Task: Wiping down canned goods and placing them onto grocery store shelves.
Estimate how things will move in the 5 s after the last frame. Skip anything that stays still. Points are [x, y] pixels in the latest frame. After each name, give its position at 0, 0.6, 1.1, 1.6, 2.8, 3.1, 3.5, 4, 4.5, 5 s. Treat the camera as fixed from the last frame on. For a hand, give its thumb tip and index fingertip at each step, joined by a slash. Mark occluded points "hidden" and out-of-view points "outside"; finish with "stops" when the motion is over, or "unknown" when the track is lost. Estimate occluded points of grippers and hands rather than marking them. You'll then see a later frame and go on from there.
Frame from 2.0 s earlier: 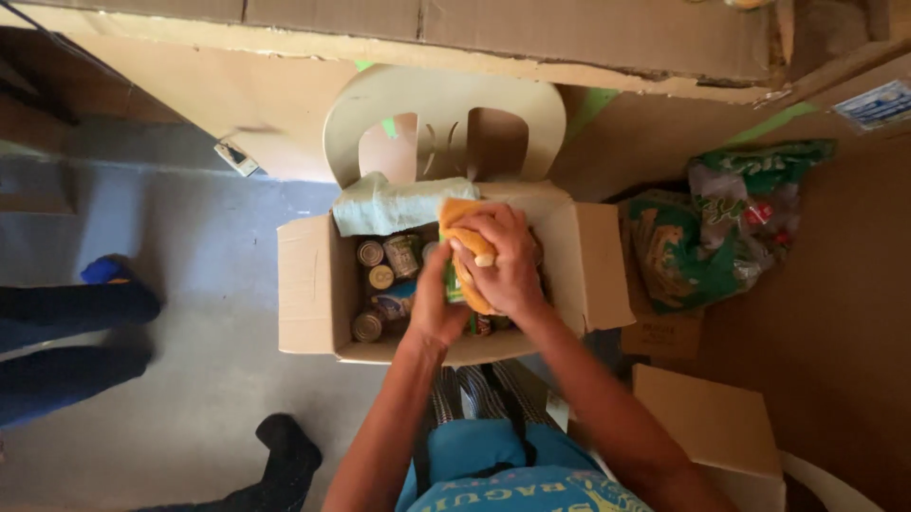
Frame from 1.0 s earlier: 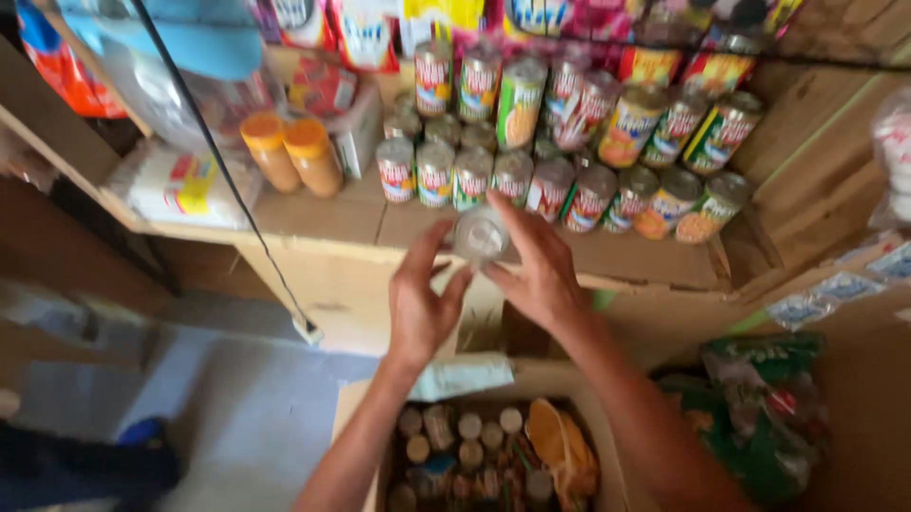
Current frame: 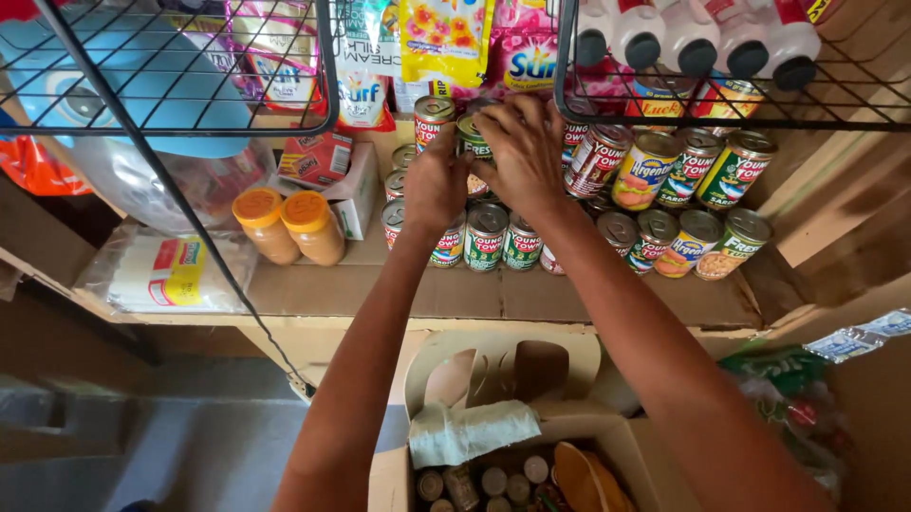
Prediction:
orange cloth: [587, 479] [587, 479] [578, 470] [585, 491] [506, 487] [524, 483] [508, 509] [571, 509] [586, 511] [542, 505]
left hand: [470, 158]/[458, 127] [516, 299]/[514, 254] [571, 509]/[562, 476] outside [510, 500]/[522, 494] [500, 498]/[514, 482] [504, 507]/[496, 481] outside/[546, 511] outside [482, 466]/[516, 458]
right hand: [473, 167]/[478, 117] [531, 298]/[528, 255] [578, 509]/[571, 467] outside/[583, 508] outside/[510, 477] [580, 450]/[565, 448] [526, 502]/[537, 499] [574, 509]/[557, 483] outside/[568, 496] [525, 490]/[526, 460]

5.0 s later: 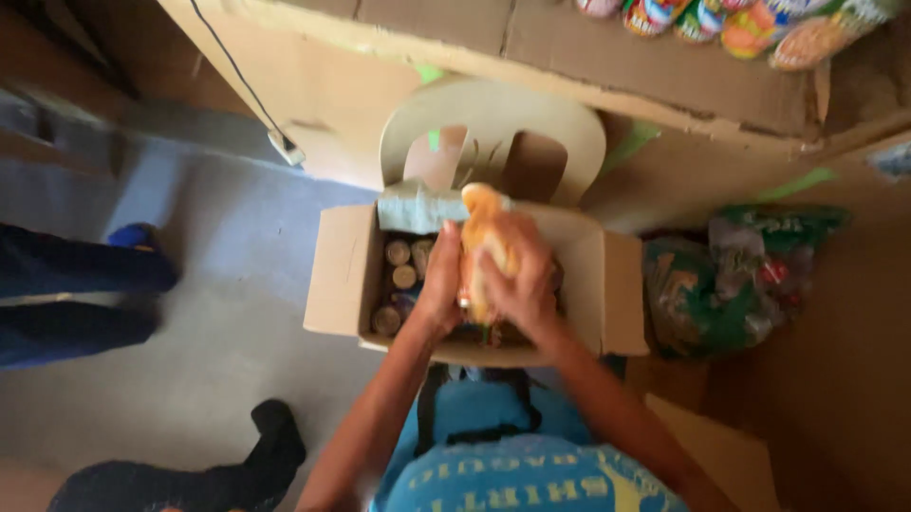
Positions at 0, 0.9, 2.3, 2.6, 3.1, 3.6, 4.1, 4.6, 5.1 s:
orange cloth: [487, 245] [490, 202] [589, 257] [534, 254] [534, 254] [534, 254] [534, 254] [529, 274] [528, 277]
green Fresca tuna can: [465, 292] [468, 264] [444, 229] [447, 92] outside outside outside hidden hidden
left hand: [446, 229]/[483, 232] [447, 228]/[486, 239] [428, 212]/[419, 201] [454, 136]/[389, 61] outside outside outside [456, 201]/[456, 163] [484, 334]/[482, 323]
right hand: [481, 252]/[490, 225] [497, 232]/[498, 215] [495, 272]/[508, 231] [461, 146]/[489, 69] outside outside outside [475, 193]/[465, 158] [534, 312]/[526, 272]

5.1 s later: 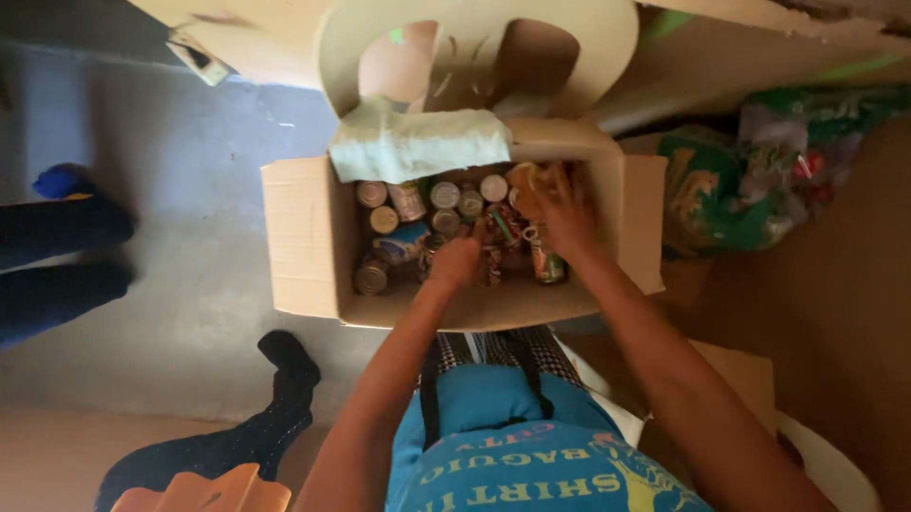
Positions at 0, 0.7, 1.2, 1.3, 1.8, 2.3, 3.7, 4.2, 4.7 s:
orange cloth: [535, 192] [514, 215] [517, 214] [495, 198] [513, 197] [530, 212] [466, 232] [498, 393] [498, 393]
red Young's Town can with silver lid: hidden [465, 226] [472, 213] [475, 217] [490, 241] [485, 242] [444, 183] [346, 91] outside
left hand: [484, 256]/[482, 242] [485, 219]/[483, 203] [445, 176]/[485, 181] [450, 171]/[495, 177] [481, 172]/[514, 200] [487, 180]/[508, 205] [414, 164]/[459, 157] [401, 130]/[292, 39] unknown
right hand: [541, 226]/[533, 180] [533, 242]/[525, 211] [526, 205]/[525, 188] [495, 219]/[509, 182] [514, 200]/[519, 184] [533, 204]/[536, 196] [467, 213]/[471, 194] [399, 143]/[400, 43] outside

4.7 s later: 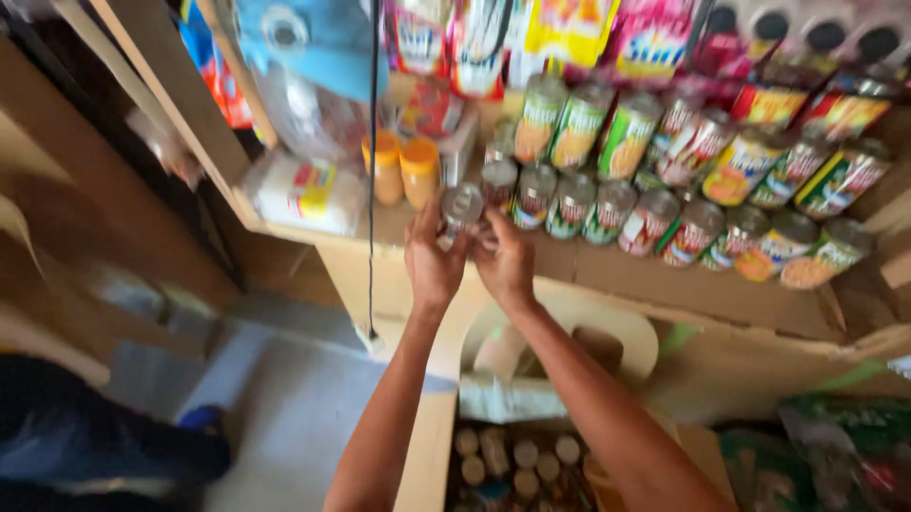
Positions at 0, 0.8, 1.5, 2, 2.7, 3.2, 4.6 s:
orange cloth: [604, 486] [604, 486] [604, 486] [604, 486] [622, 471] [645, 451] [656, 416]
red Young's Town can with silver lid: [461, 210] [464, 193] [475, 190] stops
green Young's Town sardine can: hidden hidden hidden [530, 490] hidden hidden [584, 497]
left hand: [468, 235]/[442, 189] [465, 220]/[444, 200] [475, 232]/[472, 225] [536, 413]/[538, 404] outside/[499, 506] outside/[584, 496] [559, 451]/[596, 465]
right hand: [467, 235]/[480, 202] [473, 239]/[474, 222] [488, 245]/[485, 231] [554, 416]/[550, 409] outside/[607, 510] [595, 489]/[599, 456] [581, 460]/[582, 437]

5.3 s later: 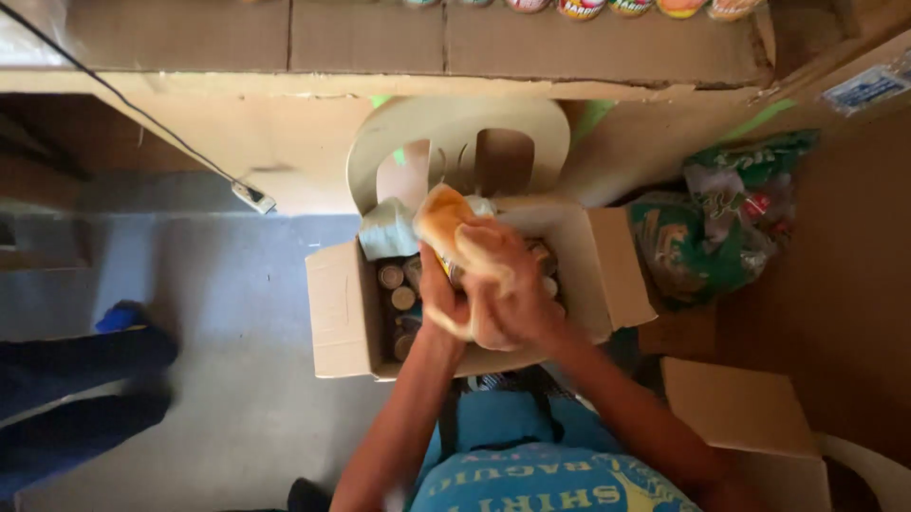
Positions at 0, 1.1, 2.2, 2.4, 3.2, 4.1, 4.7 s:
orange cloth: [463, 249] [530, 316] [530, 316] [530, 316] [523, 297] [474, 289] [510, 272]
green Young's Town sardine can: [450, 267] [425, 120] outside outside stops
left hand: [425, 247]/[466, 234] [448, 163]/[389, 92] outside outside [461, 341]/[459, 330] [477, 324]/[476, 308] [514, 332]/[498, 302]
right hand: [477, 271]/[482, 238] [455, 173]/[456, 90] outside outside [532, 335]/[515, 297] [479, 295]/[484, 275] [516, 269]/[514, 265]

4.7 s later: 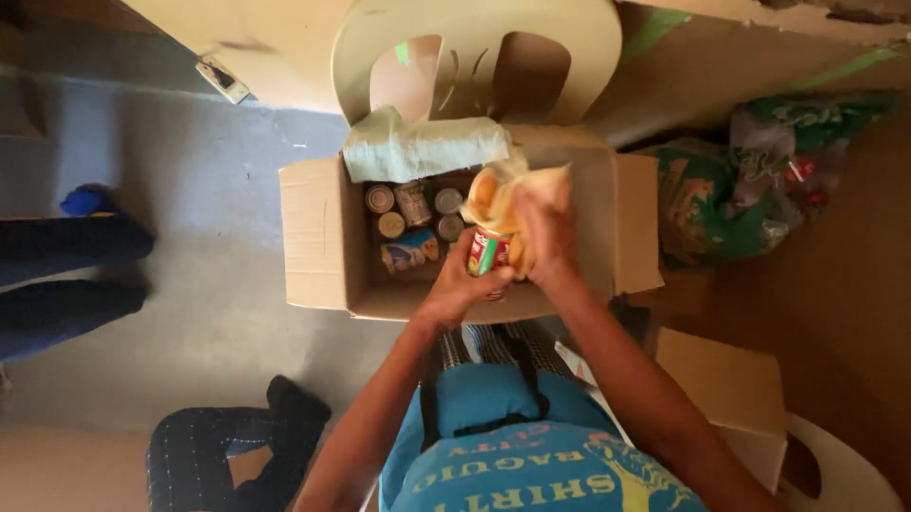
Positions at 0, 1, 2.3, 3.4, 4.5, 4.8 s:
orange cloth: [515, 203] [493, 221] [505, 244] [592, 331] stops
red Young's Town can with gold lid: [488, 253] [489, 271] hidden outside hidden outside
left hand: [507, 271]/[495, 235] [470, 222]/[498, 229] [443, 198]/[483, 193] [621, 10]/outside outside outside
right hand: [522, 201]/[520, 195] [494, 227]/[501, 192] [500, 242]/[509, 200] [597, 15]/outside outside outside

